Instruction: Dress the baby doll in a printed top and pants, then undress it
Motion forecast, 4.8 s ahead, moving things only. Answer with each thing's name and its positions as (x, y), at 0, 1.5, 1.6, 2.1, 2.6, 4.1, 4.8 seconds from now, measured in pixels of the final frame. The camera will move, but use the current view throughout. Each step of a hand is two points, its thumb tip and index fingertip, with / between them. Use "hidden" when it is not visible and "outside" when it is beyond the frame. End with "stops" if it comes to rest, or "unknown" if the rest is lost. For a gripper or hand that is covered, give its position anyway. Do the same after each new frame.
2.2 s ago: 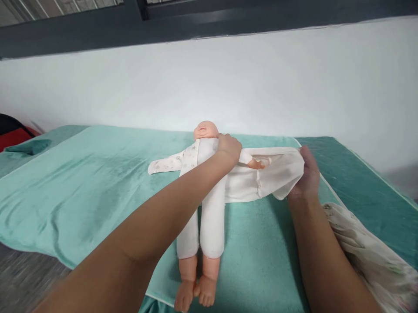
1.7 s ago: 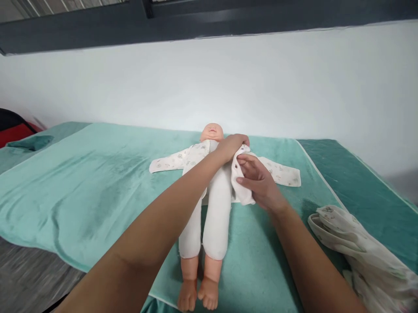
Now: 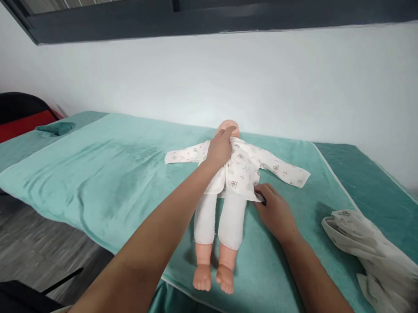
white printed baby top: (233, 166) (229, 165) stops
left hand: (227, 140)/(235, 131) (198, 191)/(200, 190) (197, 189)/(199, 189) (191, 191)/(193, 187) (193, 192)/(197, 189) (192, 173)/(199, 175) (190, 169)/(190, 176)
right hand: (254, 197)/(253, 194) (251, 197)/(253, 206) (251, 198)/(252, 207) (258, 208)/(263, 213) (249, 208)/(247, 186) (223, 144)/(218, 139) (246, 164)/(243, 152)

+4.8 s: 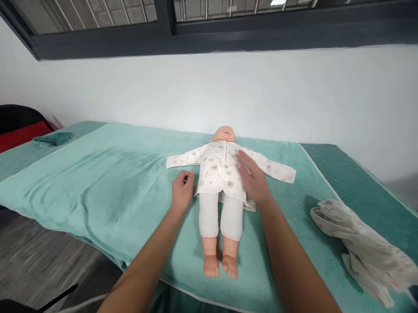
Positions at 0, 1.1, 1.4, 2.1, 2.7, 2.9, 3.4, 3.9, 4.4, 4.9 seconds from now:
baby doll: (222, 186) (222, 186) (222, 186) (222, 186) (222, 186) (222, 186) (222, 186) (223, 184) (224, 173) (223, 173)
white printed baby top: (224, 167) (226, 167) (226, 167) (225, 167) (225, 167) (225, 167) (225, 167) (225, 165) (225, 157) (225, 157)
white printed baby pants: (363, 247) (363, 247) (363, 247) (363, 247) (363, 247) (349, 231) (282, 243) (269, 235) stops
left hand: (190, 171)/(190, 177) (163, 163)/(165, 156) (162, 164)/(166, 155) (175, 163)/(173, 154) (187, 178)/(186, 168) (198, 190)/(200, 177) (206, 230)/(202, 201) (210, 173)/(209, 163) (213, 162)/(211, 152) (206, 165)/(205, 158)
right hand: (240, 163)/(237, 153) (292, 166)/(294, 163) (293, 168)/(293, 161) (268, 167)/(271, 160) (305, 226)/(303, 207) (351, 254)/(369, 247) (279, 233)/(282, 223) (243, 170)/(242, 175) (243, 167)/(239, 158) (244, 172)/(243, 166)

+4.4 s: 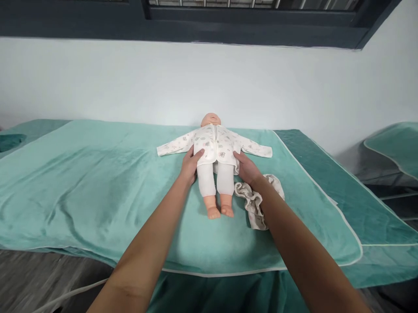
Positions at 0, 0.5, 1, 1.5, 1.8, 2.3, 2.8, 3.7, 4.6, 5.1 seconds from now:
baby doll: (215, 160) (216, 161) (217, 173) stops
white printed baby top: (215, 144) (216, 145) (218, 153) stops
white printed baby pants: (256, 202) (256, 202) (256, 202) (264, 205) (265, 221) (255, 204) (212, 202) (212, 203) (214, 199) (209, 207)
left hand: (205, 150)/(201, 142) (198, 154)/(195, 148) (194, 167)/(196, 165) (230, 215)/(235, 209) (228, 215)/(233, 207) (246, 211)/(238, 182) (169, 127)/(164, 123) (226, 163)/(222, 158) (209, 166)/(208, 170) (219, 189)/(227, 180)
right hand: (232, 152)/(227, 145) (233, 156)/(231, 152) (249, 171)/(245, 167) (265, 203)/(264, 209) (275, 192)/(270, 202) (261, 133)/(247, 125) (221, 166)/(225, 163) (262, 79)/(245, 126) (242, 146)/(215, 156) (235, 142)/(219, 142)

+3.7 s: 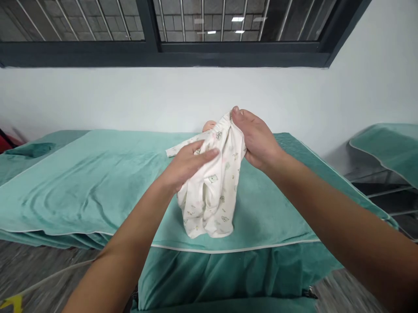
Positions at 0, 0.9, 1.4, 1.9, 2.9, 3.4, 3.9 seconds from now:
white printed baby pants: (213, 178) (214, 177) (211, 184) (209, 190) (217, 209) (219, 206) (215, 198)
left hand: (220, 147)/(219, 148) (210, 152)/(210, 157) (216, 163)/(223, 164) (210, 153)/(216, 154) (227, 189)/(224, 191) (230, 186)/(230, 187) (223, 186)/(228, 181)
right hand: (234, 103)/(230, 127) (228, 137)/(214, 146) (225, 137)/(216, 139) (215, 156)/(207, 156) (226, 196)/(223, 190) unknown

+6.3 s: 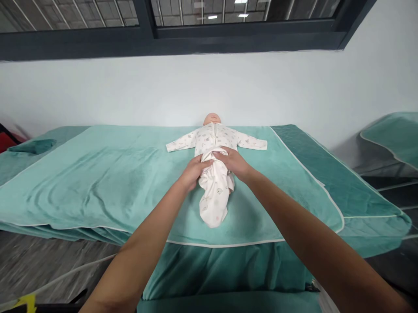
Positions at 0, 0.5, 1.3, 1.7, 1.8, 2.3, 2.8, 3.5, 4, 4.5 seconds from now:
white printed baby pants: (215, 184) (213, 181) (219, 175) (219, 178) (219, 181) (217, 195) (214, 191) (213, 190) (214, 193) (209, 186)
left hand: (217, 161)/(215, 158) (215, 158)/(216, 160) (216, 161)/(217, 162) (219, 165)/(218, 168) (218, 170)/(217, 172) (209, 196)/(207, 196) (207, 194)/(209, 185) (203, 196)/(203, 186) (206, 198)/(202, 187) (194, 176)/(194, 172)
right hand: (212, 153)/(212, 154) (212, 162)/(210, 157) (214, 159)/(212, 155) (212, 166)/(211, 164) (213, 170)/(212, 169) (217, 180)/(217, 180) (213, 179)/(215, 178) (219, 185)/(215, 184) (216, 188)/(219, 185) unknown

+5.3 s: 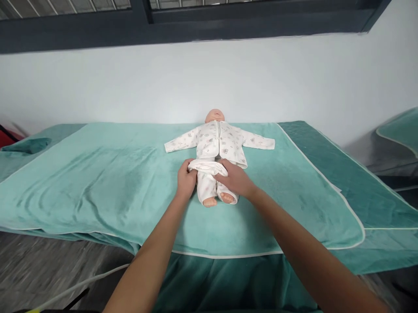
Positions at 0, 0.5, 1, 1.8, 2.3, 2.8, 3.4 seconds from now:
white printed baby top: (219, 141) (220, 136) (227, 132) (224, 143) stops
left hand: (197, 169)/(198, 161) (203, 156)/(200, 152) (201, 145)/(199, 150) (175, 156)/(170, 153) (204, 172)/(204, 169) (203, 175)/(199, 175) (199, 167)/(195, 167)
right hand: (215, 173)/(216, 168) (223, 158)/(226, 153) (224, 149)/(227, 155) (269, 156)/(271, 152) (234, 176)/(238, 173) (235, 178)/(240, 178) (236, 172)/(234, 170)

